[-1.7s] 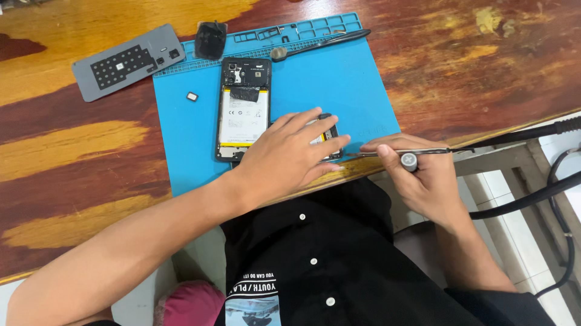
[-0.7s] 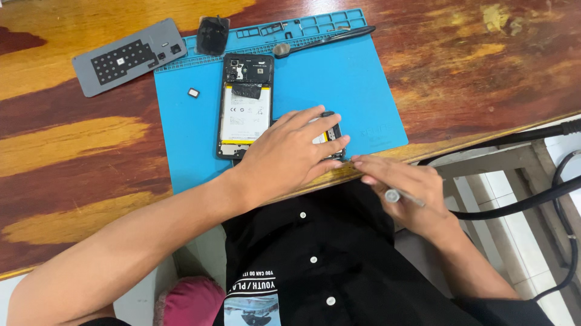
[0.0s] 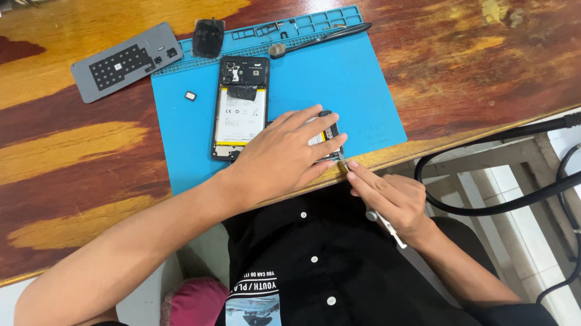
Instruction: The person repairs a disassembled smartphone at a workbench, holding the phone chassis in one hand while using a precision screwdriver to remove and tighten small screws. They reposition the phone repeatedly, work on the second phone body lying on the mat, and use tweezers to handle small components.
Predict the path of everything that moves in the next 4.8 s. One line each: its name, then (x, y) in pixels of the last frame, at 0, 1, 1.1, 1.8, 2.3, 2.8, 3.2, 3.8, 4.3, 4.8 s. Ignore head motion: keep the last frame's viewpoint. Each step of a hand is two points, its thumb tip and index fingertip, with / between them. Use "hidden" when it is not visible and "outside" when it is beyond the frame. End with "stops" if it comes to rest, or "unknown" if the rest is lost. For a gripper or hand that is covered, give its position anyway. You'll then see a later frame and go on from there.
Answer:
silver precision screwdriver: (372, 216) (368, 175) (365, 173) (419, 151) (432, 187) (407, 204) (389, 222) (408, 216) (432, 169) (422, 153)
thin metal pry tool: (373, 205) (371, 161) (368, 160) (396, 145) (408, 186) (387, 194) (375, 202) (385, 193) (402, 169) (397, 160)
left hand: (330, 166)/(342, 139) (333, 167)/(338, 128) (333, 168)/(336, 124) (335, 167)/(347, 139) (333, 168)/(343, 140) (331, 167)/(340, 139) (331, 167)/(340, 140) (330, 170)/(335, 150) (330, 169)/(339, 144) (333, 167)/(341, 143)
right hand: (354, 183)/(352, 172) (354, 164)/(348, 150) (352, 164)/(348, 148) (378, 167)/(374, 145) (383, 178)/(378, 166) (368, 187)/(364, 174) (362, 190)/(358, 178) (373, 186)/(370, 173) (385, 171)/(380, 159) (380, 165)/(373, 156)

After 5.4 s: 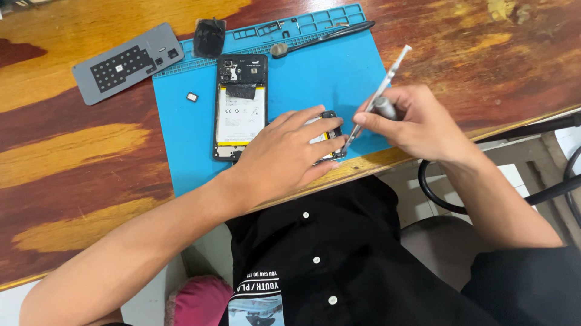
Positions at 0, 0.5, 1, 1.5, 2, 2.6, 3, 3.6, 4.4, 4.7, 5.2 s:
silver precision screwdriver: (384, 108) (373, 102) (378, 90) (397, 101) (406, 156) (355, 117) (347, 105) (369, 99) (346, 105) (343, 103) (352, 114)
thin metal pry tool: (377, 98) (362, 104) (368, 89) (375, 100) (364, 96) stops
left hand: (335, 168)/(342, 144) (333, 168)/(332, 140) (329, 167)/(329, 144) (329, 169)/(327, 145) (329, 164)/(320, 117) (329, 146)/(325, 122) (310, 126)/(312, 122) (279, 87)/(288, 98) (275, 85)/(284, 106) (277, 88)/(285, 104) (301, 134)/(299, 124)
right hand: (359, 119)/(357, 122) (346, 114)/(359, 127) (352, 96)/(356, 112) (373, 111)/(383, 95) (392, 164)/(390, 152) (338, 132)/(339, 120) (322, 124)/(322, 125) (345, 111)/(346, 95) (342, 109)/(366, 78) (339, 107)/(362, 73) (337, 121)/(355, 75)

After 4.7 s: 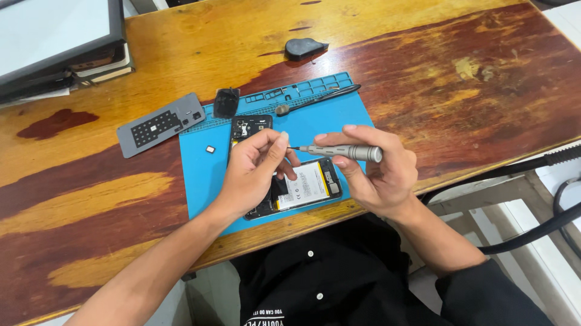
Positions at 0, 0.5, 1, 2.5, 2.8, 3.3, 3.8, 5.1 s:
silver precision screwdriver: (339, 151) (346, 160) (351, 170) (341, 177) (345, 176) (353, 169) (355, 164) (362, 161)
left hand: (283, 140)/(290, 153) (305, 179)/(303, 170) (335, 224)/(328, 178) (337, 205)/(336, 172) (340, 205)/(340, 171) (342, 205)/(339, 176) (341, 204)/(338, 167) (336, 206)/(321, 158)
right hand: (336, 155)/(352, 127) (335, 166)/(346, 129) (337, 181)/(342, 140) (350, 187)/(341, 167) (355, 187)/(347, 166) (350, 179)/(356, 152) (350, 179)/(356, 144) (359, 168)/(379, 148)

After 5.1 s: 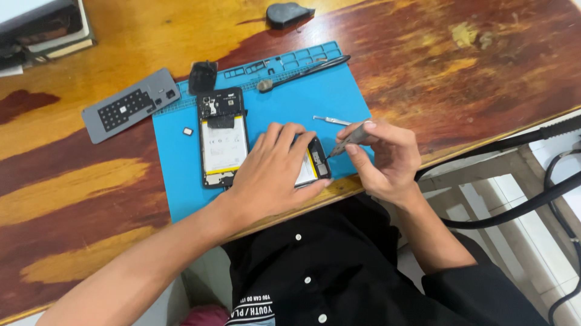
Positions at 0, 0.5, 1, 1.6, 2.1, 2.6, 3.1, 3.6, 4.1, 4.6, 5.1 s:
silver precision screwdriver: (351, 139) (349, 138) (338, 138) (375, 129) (369, 136) (348, 142) (344, 147) (359, 131) (365, 127) (319, 157) (298, 159)
opened black smartphone with white battery: (223, 138) (223, 138) (223, 138) (223, 138) (223, 138) (223, 138) (223, 138) (230, 134) (224, 127) (223, 103) (209, 103)
left hand: (325, 186)/(309, 136) (327, 185)/(311, 133) (325, 183)/(312, 132) (329, 185)/(329, 161) (330, 185)/(328, 161) (328, 185)/(314, 137) (334, 179)/(318, 120) (262, 142)/(195, 128) (240, 135)/(229, 122) (238, 100)/(257, 96) (219, 94)/(245, 94)
right hand: (349, 146)/(369, 124) (339, 146)/(362, 121) (335, 150)/(342, 125) (374, 132)/(398, 106) (368, 139)/(394, 113) (346, 149)/(364, 126) (330, 149)/(354, 132) (354, 134)/(390, 118) (363, 125)/(399, 110) (327, 154)/(352, 157) (298, 168)/(298, 148)

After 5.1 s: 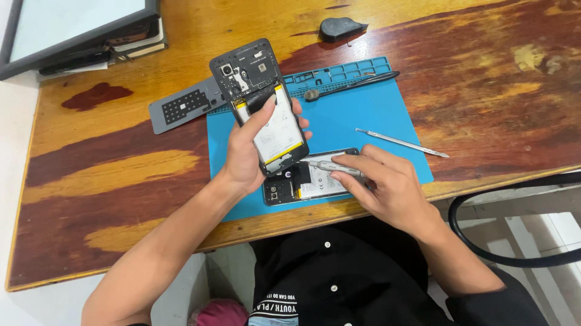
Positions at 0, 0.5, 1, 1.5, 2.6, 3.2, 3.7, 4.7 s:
silver precision screwdriver: (336, 168) (327, 170) (323, 144) (323, 145) (340, 142) (373, 130) (380, 135) (371, 160)
opened black smartphone with white battery: (260, 107) (256, 106) (246, 98) (246, 97) (249, 95) (270, 130) (273, 147) (281, 123)
left hand: (269, 99)/(293, 101) (271, 103)/(288, 102) (260, 97)/(270, 89) (261, 97)/(271, 89) (262, 93)/(264, 85) (267, 120)/(241, 92) (273, 131)/(247, 129) (321, 154)/(318, 147)
right hand: (334, 177)/(337, 157) (318, 173)/(333, 167) (316, 164)/(325, 124) (318, 155)/(321, 129) (332, 148)/(339, 135) (368, 135)/(374, 125) (377, 139)/(383, 128) (369, 170)/(375, 151)

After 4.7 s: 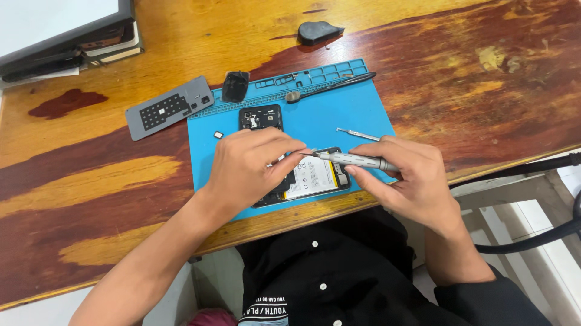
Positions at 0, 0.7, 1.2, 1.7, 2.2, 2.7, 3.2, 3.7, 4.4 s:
silver precision screwdriver: (352, 159) (346, 161) (346, 163) (338, 157) (380, 141) (371, 142) (370, 144) (355, 145) (362, 138)
opened black smartphone with white battery: (261, 125) (261, 125) (261, 125) (261, 125) (261, 125) (261, 125) (265, 151) (265, 149) (265, 117)
left hand: (303, 155)/(300, 148) (301, 160)/(292, 153) (298, 161)/(293, 155) (320, 174)/(312, 151) (330, 208)/(320, 166) (327, 187)/(309, 155) (276, 142)/(222, 151) (277, 144)/(226, 150) (270, 109)/(275, 103)
right hand: (351, 169)/(356, 151) (348, 170)/(352, 152) (346, 173)/(353, 151) (331, 163)/(334, 145) (377, 142)/(409, 123) (365, 150)/(391, 130) (363, 152)/(387, 128) (356, 162)/(365, 130) (354, 152)/(374, 126)

